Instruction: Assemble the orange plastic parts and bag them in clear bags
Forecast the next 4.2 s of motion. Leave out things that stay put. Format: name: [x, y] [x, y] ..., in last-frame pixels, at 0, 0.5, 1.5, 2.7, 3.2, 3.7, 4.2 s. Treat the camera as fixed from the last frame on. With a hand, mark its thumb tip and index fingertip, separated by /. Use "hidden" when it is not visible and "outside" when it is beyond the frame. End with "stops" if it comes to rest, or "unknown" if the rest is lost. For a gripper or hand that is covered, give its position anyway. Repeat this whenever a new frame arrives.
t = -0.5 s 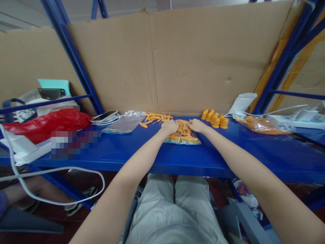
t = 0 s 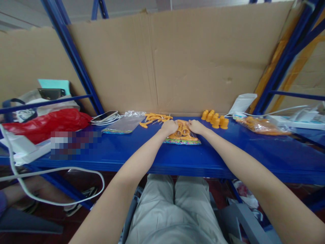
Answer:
right hand: [187, 123]/[187, 124] [186, 123]/[181, 122] [186, 123]/[186, 125] [186, 123]/[188, 122] [194, 117]/[194, 119] [185, 121]/[186, 128] [182, 121]/[182, 128]

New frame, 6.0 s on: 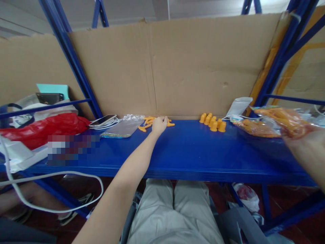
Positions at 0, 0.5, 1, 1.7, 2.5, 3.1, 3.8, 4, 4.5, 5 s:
clear bag of orange parts with colorful header: [285, 121] [271, 122] [260, 123] [255, 124] [255, 123] [254, 123] [254, 123] [254, 124] [260, 124] [260, 124]
left hand: [167, 116]/[168, 123] [168, 119]/[169, 126] [170, 120]/[169, 128] [170, 121]/[169, 129] [171, 122]/[170, 129] [171, 122]/[171, 129] [172, 125]/[171, 131] [172, 125]/[171, 130] [166, 130]/[164, 122] [167, 130]/[164, 122]

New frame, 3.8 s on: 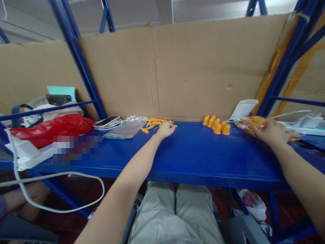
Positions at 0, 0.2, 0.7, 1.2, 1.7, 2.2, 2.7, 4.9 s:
orange plastic sleeve: [218, 128] [218, 128] [218, 128] [217, 130] [217, 130] [215, 130] [204, 131] hidden
left hand: [175, 127]/[174, 132] [174, 126]/[174, 132] [168, 131]/[166, 124] [170, 132]/[167, 124] [170, 132]/[167, 125] [174, 129]/[174, 127] [176, 130]/[176, 126] [176, 131]/[177, 133]
right hand: [252, 123]/[263, 123] [250, 122]/[259, 120] [219, 112]/[218, 107] [215, 125]/[214, 122] [214, 125]/[214, 123] [214, 125]/[211, 123] [202, 132]/[198, 125] unknown

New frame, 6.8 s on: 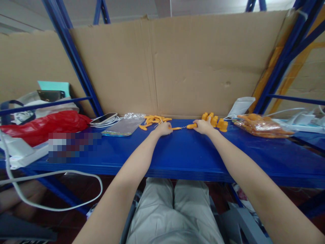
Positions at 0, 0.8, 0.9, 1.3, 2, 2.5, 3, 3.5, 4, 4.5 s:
orange plastic sleeve: [192, 126] [186, 126] [186, 126] [184, 126] [184, 127] [185, 127] [186, 126] stops
left hand: [170, 130]/[171, 130] [170, 130]/[171, 130] [170, 130]/[171, 130] [171, 130]/[171, 131] [170, 130]/[171, 130] [170, 131]/[172, 130] [172, 131]/[174, 127] [172, 131]/[173, 129] [170, 129]/[173, 123] [171, 129]/[172, 123]
right hand: [194, 127]/[191, 124] [188, 127]/[185, 121] [188, 127]/[186, 121] [188, 125]/[186, 120] [188, 130]/[185, 122] [189, 131]/[186, 125] [190, 129]/[187, 124] [190, 128]/[186, 122] [187, 127]/[186, 121] [187, 122]/[186, 124]

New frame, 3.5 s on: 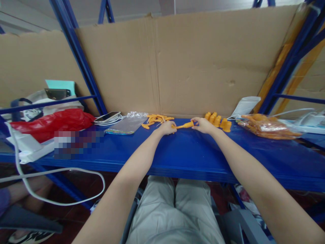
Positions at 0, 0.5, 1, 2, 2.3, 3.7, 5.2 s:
right hand: [193, 127]/[189, 121] [190, 126]/[189, 121] [190, 122]/[189, 123] [190, 127]/[189, 124] [190, 125]/[189, 124] [189, 118]/[190, 127] [187, 122]/[188, 125]

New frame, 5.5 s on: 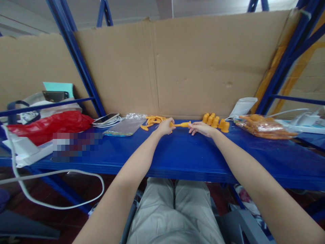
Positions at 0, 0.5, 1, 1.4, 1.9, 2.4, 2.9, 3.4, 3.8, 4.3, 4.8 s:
orange T-handle corkscrew: [175, 125] [175, 126] [175, 126] [175, 125] [175, 125] [176, 124] [178, 126] [184, 124] [196, 122] stops
orange plastic sleeve: [185, 125] [186, 125] [185, 125] [185, 125] [186, 125] [187, 128] [188, 129] [191, 127] [199, 126] stops
left hand: [175, 128]/[174, 124] [175, 128]/[175, 125] [174, 128]/[174, 125] [174, 128]/[174, 125] [173, 127]/[174, 124] [174, 129]/[178, 116] [175, 131]/[177, 125] stops
right hand: [186, 123]/[188, 128] [186, 123]/[187, 126] [185, 122]/[188, 128] [184, 120]/[188, 127] [185, 119]/[186, 128] [188, 133]/[186, 127] [192, 132]/[184, 126] [194, 129]/[191, 127] [197, 127]/[197, 125] [200, 124]/[199, 122] [216, 119]/[221, 112]

